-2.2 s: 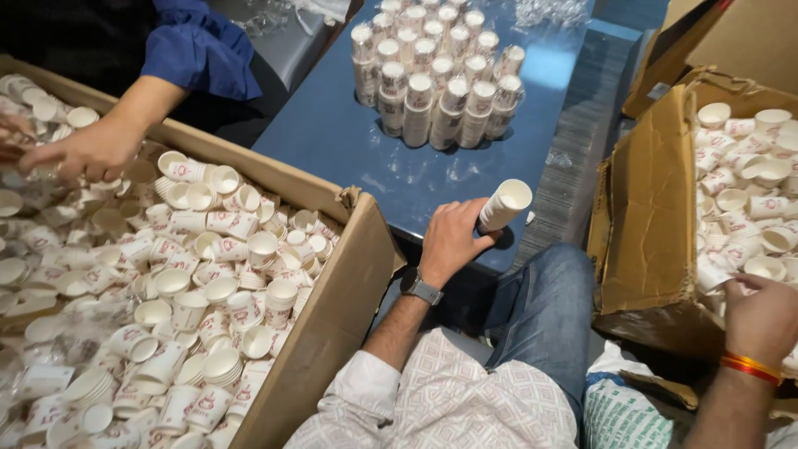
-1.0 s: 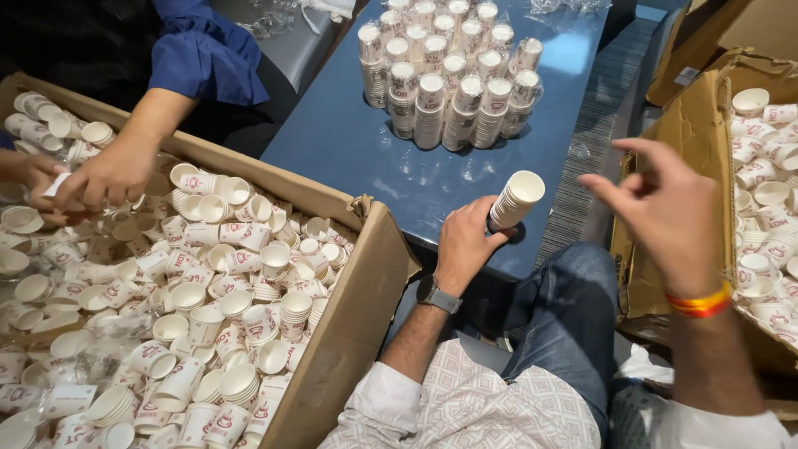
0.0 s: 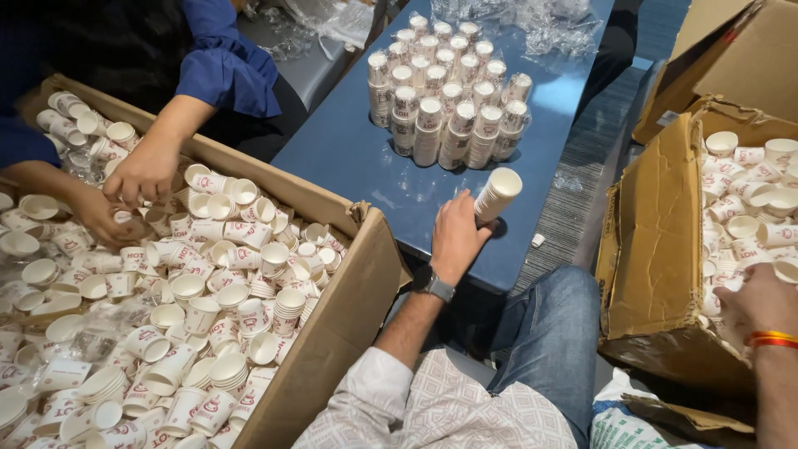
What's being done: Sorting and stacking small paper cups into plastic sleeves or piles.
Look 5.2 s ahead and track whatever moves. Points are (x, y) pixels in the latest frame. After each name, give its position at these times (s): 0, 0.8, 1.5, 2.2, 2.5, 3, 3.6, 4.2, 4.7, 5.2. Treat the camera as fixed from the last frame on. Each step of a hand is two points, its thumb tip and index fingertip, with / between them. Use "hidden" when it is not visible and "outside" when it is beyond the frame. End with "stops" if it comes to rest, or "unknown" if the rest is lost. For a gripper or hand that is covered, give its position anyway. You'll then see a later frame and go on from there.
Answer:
tall stack of paper cups: (495, 197) (492, 203) (496, 180) (471, 177) (463, 189) (466, 182) (500, 191) stops
clear plastic sleeve: hidden hidden (83, 341) (83, 341) (86, 332) (280, 233) (489, 327) (535, 321) (498, 362) (448, 371)
small white paper cup: hidden (534, 173) (507, 166) (494, 168) (487, 170) (474, 172) (508, 175) stops
left hand: (493, 225)/(472, 203) (497, 231)/(472, 215) (492, 213)/(462, 187) (409, 220)/(378, 204) (367, 236)/(342, 216) (375, 240)/(367, 206) (444, 276)/(448, 275) (471, 289)/(473, 288) (460, 286)/(473, 302) (454, 307)/(476, 304)
right hand: (714, 290)/(759, 281) (530, 185)/(539, 179) (305, 276)/(306, 253) (145, 337)/(132, 320) (140, 311)/(115, 309) (314, 226)/(319, 224) (522, 314)/(509, 313) (509, 302)/(489, 280) (499, 327)/(495, 325) (486, 351)/(482, 343)

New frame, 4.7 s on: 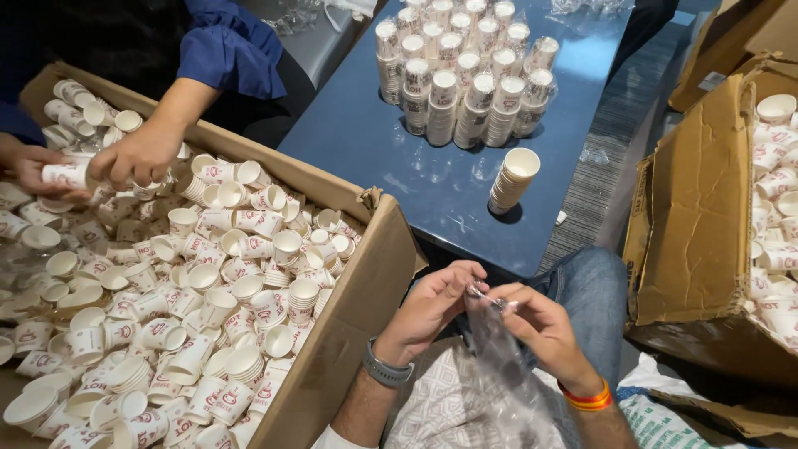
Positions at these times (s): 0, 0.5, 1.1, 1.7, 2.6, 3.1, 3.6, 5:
tall stack of paper cups: (512, 181) (512, 181) (512, 181) (512, 181) (550, 189) (500, 250) (483, 272) (501, 285)
clear plastic sleeve: (501, 355) (452, 361) (475, 347) (450, 379) (458, 262) (462, 272) (481, 285) (501, 282)
left hand: (463, 277)/(477, 292) (458, 296)/(482, 291) (481, 368)/(485, 328) (496, 344)/(469, 307) (484, 276)/(458, 246) (499, 292)/(475, 251) (502, 297)/(482, 259) (512, 329)/(476, 230)
right hand: (504, 317)/(501, 315) (491, 340)/(487, 332) (481, 365)/(474, 336) (563, 219)/(608, 190) (506, 225)/(535, 177) (477, 289)/(489, 222) (465, 283)/(465, 256) (522, 285)/(528, 270)

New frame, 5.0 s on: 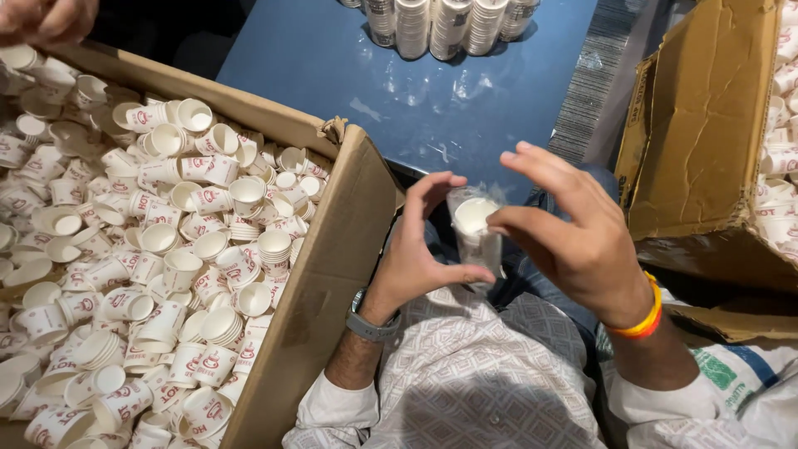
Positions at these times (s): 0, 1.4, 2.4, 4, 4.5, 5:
tall stack of paper cups: (478, 237) (461, 266) outside outside stops
clear plastic sleeve: (478, 234) (460, 270) outside outside stops
left hand: (492, 281)/(449, 176) (442, 209)/(480, 223) (464, 114)/(452, 114) (463, 115)/(449, 117) (460, 112)/(448, 116) (469, 109)/(456, 111)
right hand: (502, 235)/(507, 219) (474, 303)/(459, 232) outside unknown

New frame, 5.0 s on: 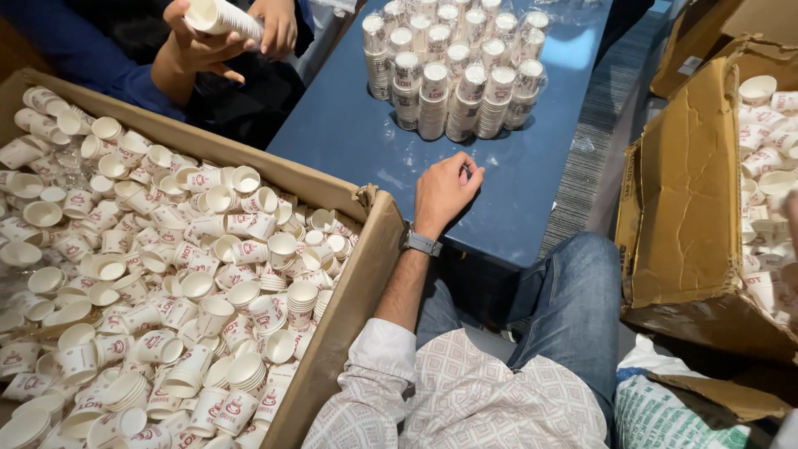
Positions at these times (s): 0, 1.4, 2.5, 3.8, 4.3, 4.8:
left hand: (484, 169)/(472, 171) (516, 212)/(510, 184) (518, 216)/(518, 184) (506, 225)/(502, 195) (506, 222)/(502, 191) (512, 218)/(506, 186)
right hand: (776, 213)/(778, 229) (757, 210)/(791, 192) (750, 206)/(757, 196) (733, 225)/(751, 221) unknown

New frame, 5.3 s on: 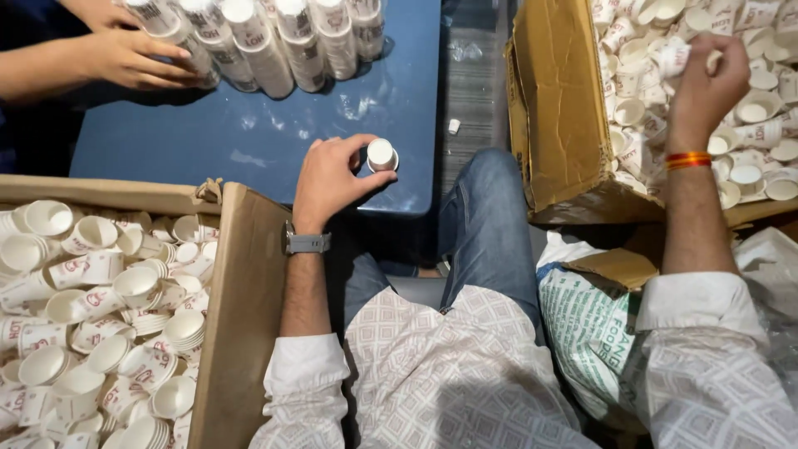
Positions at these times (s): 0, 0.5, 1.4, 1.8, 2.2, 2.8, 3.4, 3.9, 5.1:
small white paper cup: (382, 156) (384, 150) (377, 148) (379, 140) hidden hidden hidden hidden hidden
small white paper cup: (677, 59) (627, 66) (311, 138) (382, 119) (387, 129) (390, 132) (391, 134) (392, 133) hidden
small white paper cup: hidden hidden hidden hidden hidden hidden (692, 49) (695, 65) (385, 143)
left hand: (393, 174)/(377, 142) (378, 153)/(358, 117) (354, 159)/(309, 103) (398, 133)/(375, 92) (406, 145)/(386, 116) (407, 148)/(387, 120) (407, 149)/(387, 120) (407, 149)/(387, 121) (402, 166)/(377, 111)
right hand: (706, 43)/(698, 44) (662, 44)/(642, 51) (366, 165)/(368, 132) (570, 76)/(594, 23) (616, 107)/(615, 93) (620, 128)/(616, 111) (671, 57)/(690, 47) (696, 52)/(703, 49) (395, 161)/(395, 110)

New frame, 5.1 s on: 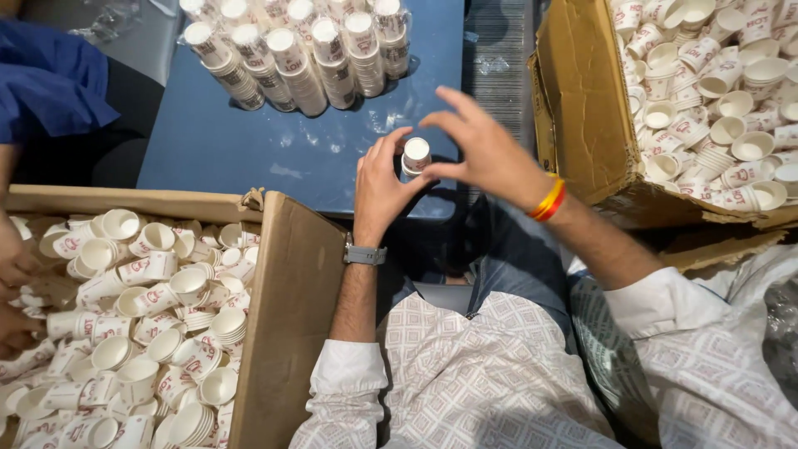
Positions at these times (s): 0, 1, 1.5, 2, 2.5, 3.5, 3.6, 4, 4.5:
small white paper cup: hidden (495, 109) (419, 162) (416, 161) (418, 162) hidden hidden hidden hidden
small white paper cup: hidden hidden hidden hidden (683, 81) (419, 149) (419, 154) (420, 160) (421, 162)
left hand: (433, 176)/(408, 125) (433, 166)/(414, 146) stops
right hand: (427, 171)/(426, 124) (495, 120)/(512, 85) (437, 171)/(431, 112) (637, 145)/(660, 117) (660, 85)/(689, 76) (405, 157)/(422, 139) (406, 165)/(422, 146) (462, 175)/(481, 117) (639, 149)/(653, 139)

